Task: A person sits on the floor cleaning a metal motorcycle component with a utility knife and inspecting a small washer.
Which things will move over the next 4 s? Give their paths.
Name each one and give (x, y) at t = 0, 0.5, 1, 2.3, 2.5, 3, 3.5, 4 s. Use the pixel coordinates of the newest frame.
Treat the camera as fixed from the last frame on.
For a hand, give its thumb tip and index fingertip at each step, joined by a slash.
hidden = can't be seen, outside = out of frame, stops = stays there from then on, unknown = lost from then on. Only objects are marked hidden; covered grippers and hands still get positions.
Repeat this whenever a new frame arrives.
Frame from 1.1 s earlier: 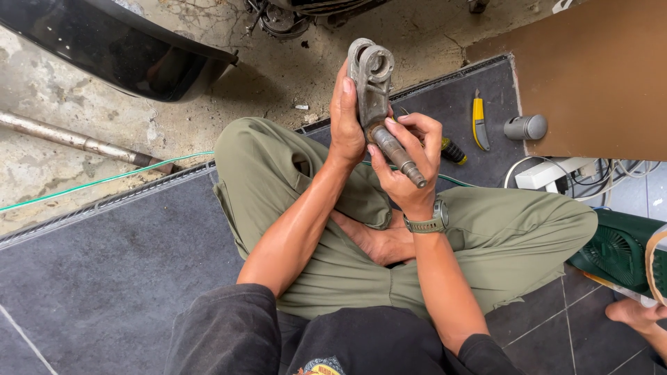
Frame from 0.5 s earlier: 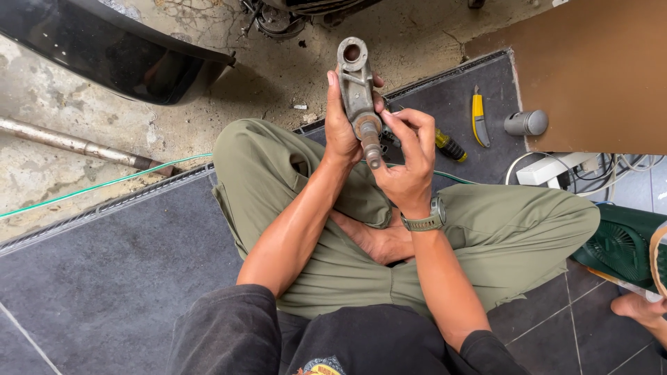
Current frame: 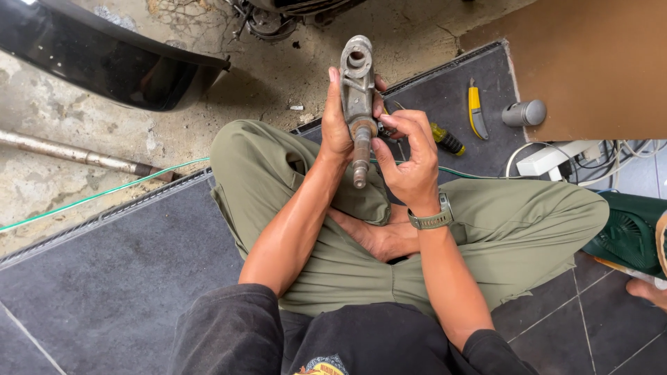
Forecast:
grey metal forked arm with spindle shaft: (360, 114) (367, 117) (368, 108) (396, 105) (414, 97) (421, 95) (421, 98) (383, 100)
left hand: (331, 71)/(384, 87) (342, 74)/(377, 77) (339, 72)/(367, 70) (343, 76)/(373, 56) (407, 109)/(381, 53) (408, 110)/(384, 51) (406, 106)/(387, 53) (378, 81)/(366, 70)
right hand: (376, 139)/(383, 119) (387, 133)/(393, 118) (390, 123)/(393, 110) (417, 111)/(418, 98) (432, 110)/(435, 95) (439, 111)/(441, 94) (437, 116)/(439, 99) (482, 109)/(489, 79)

